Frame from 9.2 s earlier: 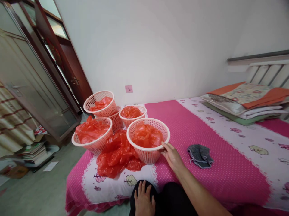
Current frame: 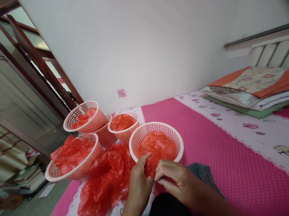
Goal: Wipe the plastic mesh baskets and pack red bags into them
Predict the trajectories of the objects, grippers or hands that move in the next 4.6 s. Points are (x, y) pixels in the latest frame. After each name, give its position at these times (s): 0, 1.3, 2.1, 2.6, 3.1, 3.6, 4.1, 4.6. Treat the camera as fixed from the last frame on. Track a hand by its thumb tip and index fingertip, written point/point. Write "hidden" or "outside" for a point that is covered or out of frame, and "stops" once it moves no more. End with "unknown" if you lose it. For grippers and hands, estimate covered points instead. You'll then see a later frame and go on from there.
left hand: (152, 172)/(151, 155) (148, 177)/(153, 166) (163, 169)/(159, 156) (149, 155)/(151, 161) (144, 152)/(147, 161) (143, 153)/(146, 165) (145, 155)/(149, 164) (144, 155)/(148, 164)
right hand: (160, 178)/(158, 185) (164, 172)/(171, 175) (163, 165)/(156, 160) (163, 143)/(161, 143) (161, 166)/(163, 171) (155, 152)/(155, 154) (155, 158)/(154, 153) (176, 125)/(176, 128)

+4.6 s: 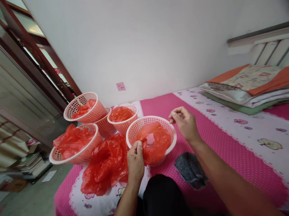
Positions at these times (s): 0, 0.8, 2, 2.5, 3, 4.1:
pink plastic mesh basket: (151, 140) (151, 140) (151, 140) (151, 140) (154, 151) (154, 151)
filled red plastic bag: (154, 142) (157, 134) (154, 140) (155, 139) (154, 132) (154, 134)
left hand: (141, 142)/(144, 149) (153, 152)/(151, 146) (150, 138)/(151, 144) (151, 146)/(142, 130) (157, 156)/(134, 133) (153, 153)/(132, 124)
right hand: (171, 115)/(170, 118) (185, 122)/(179, 109) (157, 137)/(156, 132) (149, 148)/(149, 151) (168, 108)/(164, 112) (165, 130)/(168, 110)

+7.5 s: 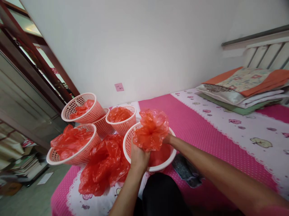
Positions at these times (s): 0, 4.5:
pink plastic mesh basket: (150, 151) (150, 145)
filled red plastic bag: (153, 137) (148, 114)
left hand: (150, 144)/(149, 136) (116, 158)/(104, 148)

